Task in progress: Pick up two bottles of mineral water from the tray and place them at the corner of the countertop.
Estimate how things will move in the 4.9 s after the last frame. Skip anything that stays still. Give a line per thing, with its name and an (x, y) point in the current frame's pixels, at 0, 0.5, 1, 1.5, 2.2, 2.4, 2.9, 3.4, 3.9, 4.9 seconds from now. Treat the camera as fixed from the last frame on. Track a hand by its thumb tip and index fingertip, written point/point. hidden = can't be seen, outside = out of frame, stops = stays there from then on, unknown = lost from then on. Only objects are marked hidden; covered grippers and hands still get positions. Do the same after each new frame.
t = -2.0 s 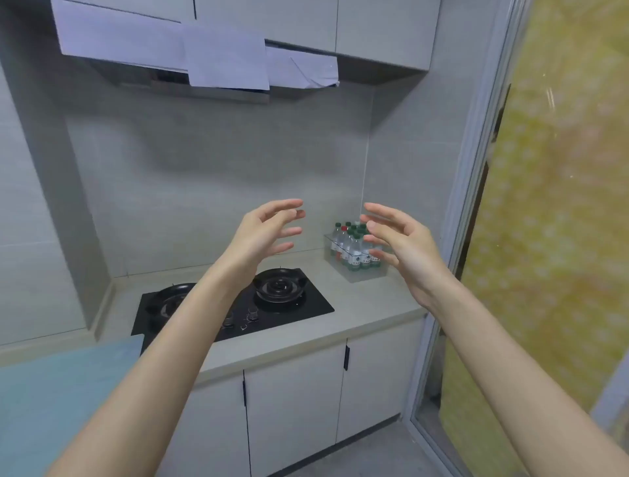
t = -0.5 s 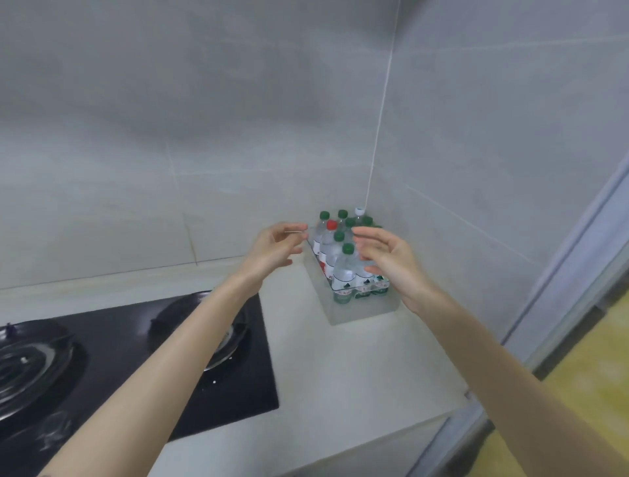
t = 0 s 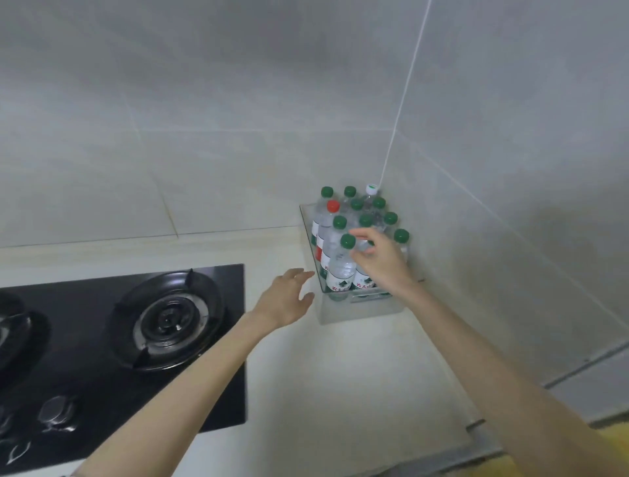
green-capped water bottle: (341, 269) (339, 266) (340, 265) (337, 202) (312, 220) (312, 223) (286, 221) (208, 244) (189, 281) (185, 304)
green-capped water bottle: (365, 272) (365, 272) (365, 272) (365, 272) (365, 272) (364, 266) (350, 230) (266, 277) (261, 306) (262, 304)
left hand: (311, 293)/(312, 270) (316, 295)/(319, 271) (316, 299)/(319, 271) (343, 239)/(322, 198) (332, 244)/(307, 215) (332, 248)/(308, 218) (308, 247)/(280, 216) (235, 267)/(199, 242) (221, 302)/(180, 281) (213, 322)/(175, 302)
right hand: (352, 251)/(348, 233) (345, 249)/(344, 233) (344, 250)/(342, 235) (347, 161)/(349, 136) (364, 233)/(363, 216) (372, 252)/(369, 242) (345, 199)/(347, 182) (256, 255)/(254, 235) (252, 289)/(249, 273) (252, 322)/(259, 288)

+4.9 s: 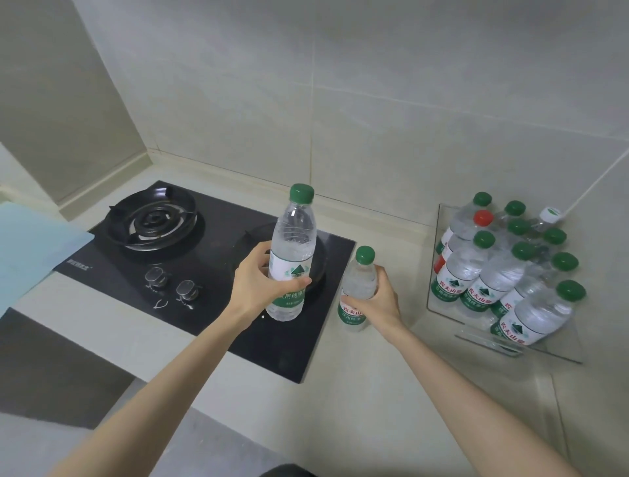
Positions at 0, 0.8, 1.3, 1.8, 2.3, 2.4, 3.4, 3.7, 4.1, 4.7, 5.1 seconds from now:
green-capped water bottle: (292, 256) (131, 275) outside hidden hidden hidden hidden hidden hidden hidden hidden
green-capped water bottle: (358, 288) (261, 270) outside hidden hidden hidden hidden hidden hidden hidden hidden
left hand: (307, 284)/(285, 250) (179, 309)/(131, 263) outside unknown
right hand: (341, 301)/(361, 272) (238, 297)/(259, 223) outside unknown

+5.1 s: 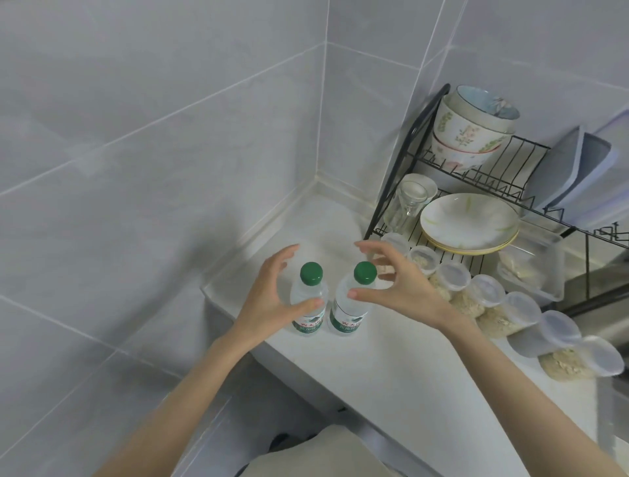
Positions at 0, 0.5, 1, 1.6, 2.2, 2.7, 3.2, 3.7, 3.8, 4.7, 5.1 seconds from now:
green-capped water bottle: (309, 299) (311, 302) (315, 265) (319, 184) (321, 166) stops
green-capped water bottle: (352, 300) (354, 301) (362, 251) (346, 198) (344, 174) (343, 177) stops
left hand: (321, 304)/(300, 247) (324, 281)/(315, 264) (321, 240)/(310, 230) (322, 163)/(318, 155) (323, 147)/(327, 139) (330, 148)/(329, 131) (325, 148)/(330, 133) (324, 127)/(329, 113) (323, 125)/(330, 107) (399, 280)/(415, 265) (545, 431)/(571, 422)
right hand: (348, 293)/(355, 245) (352, 277)/(365, 261) (361, 224)/(376, 213) (346, 173)/(354, 168) (347, 150)/(359, 151) (344, 152)/(352, 145) (343, 154)/(349, 146) (349, 139)/(355, 127) (355, 141)/(355, 128) (478, 312)/(481, 283) outside

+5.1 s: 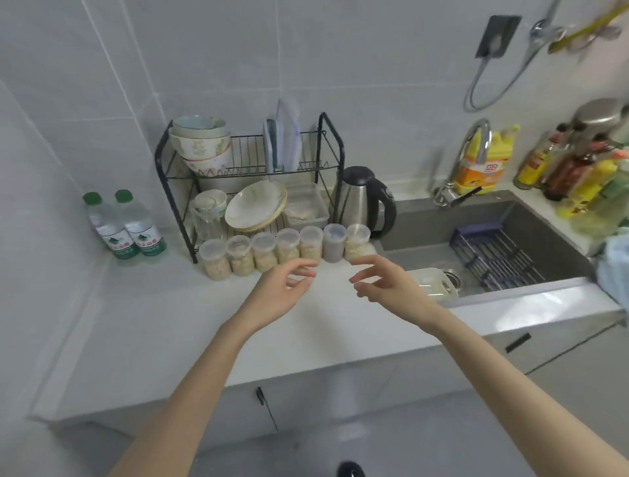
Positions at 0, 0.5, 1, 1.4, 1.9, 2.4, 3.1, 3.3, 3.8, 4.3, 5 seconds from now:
left hand: (311, 278)/(320, 265) (586, 363)/(604, 362) outside unknown
right hand: (357, 285)/(350, 264) outside outside unknown

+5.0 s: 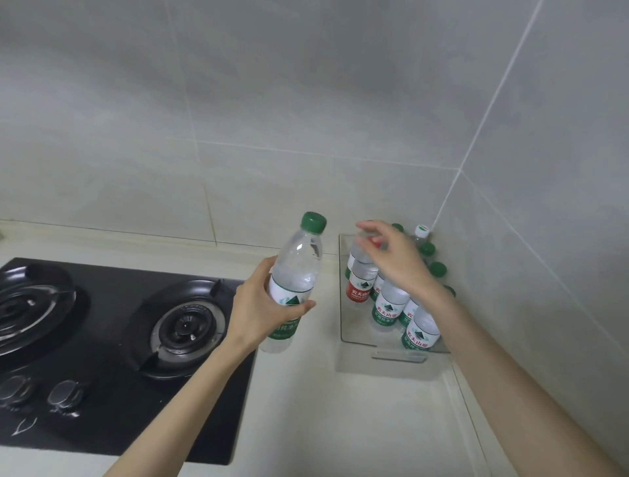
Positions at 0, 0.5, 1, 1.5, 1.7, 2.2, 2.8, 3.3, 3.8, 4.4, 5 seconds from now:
green-capped water bottle: (293, 281) (292, 284) (273, 284) (159, 321) (35, 418) hidden hidden hidden hidden hidden hidden
green-capped water bottle: (391, 297) (390, 297) (367, 264) (252, 295) (162, 364) outside hidden hidden hidden hidden hidden
left hand: (314, 305)/(287, 263) (313, 308)/(286, 266) (298, 310)/(270, 266) (200, 347)/(151, 305) (85, 444)/(5, 411) unknown
right hand: (358, 237)/(354, 225) (393, 273)/(396, 267) (369, 231)/(373, 214) (240, 243)/(228, 218) (127, 312)/(99, 286) unknown

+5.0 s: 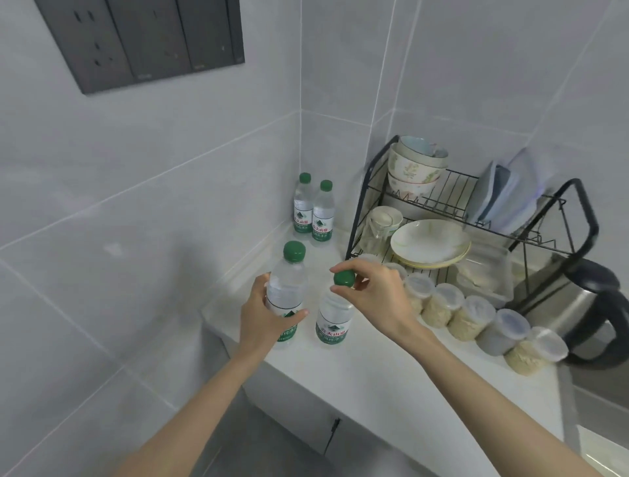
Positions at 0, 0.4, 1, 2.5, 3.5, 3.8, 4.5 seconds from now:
green-capped water bottle: (286, 292) (288, 268) (286, 268) (277, 236) (289, 207) stops
green-capped water bottle: (336, 308) (318, 270) (313, 263) (323, 220) (338, 211) stops
left hand: (310, 314)/(279, 282) (304, 286)/(285, 257) (300, 285)/(285, 256) (283, 227)/(282, 221) (293, 192)/(293, 186) (292, 196)/(297, 184) (294, 196)/(299, 181)
right hand: (333, 289)/(332, 273) (319, 259)/(321, 247) (317, 255)/(319, 241) (323, 203)/(334, 198) (351, 191)/(345, 187) stops

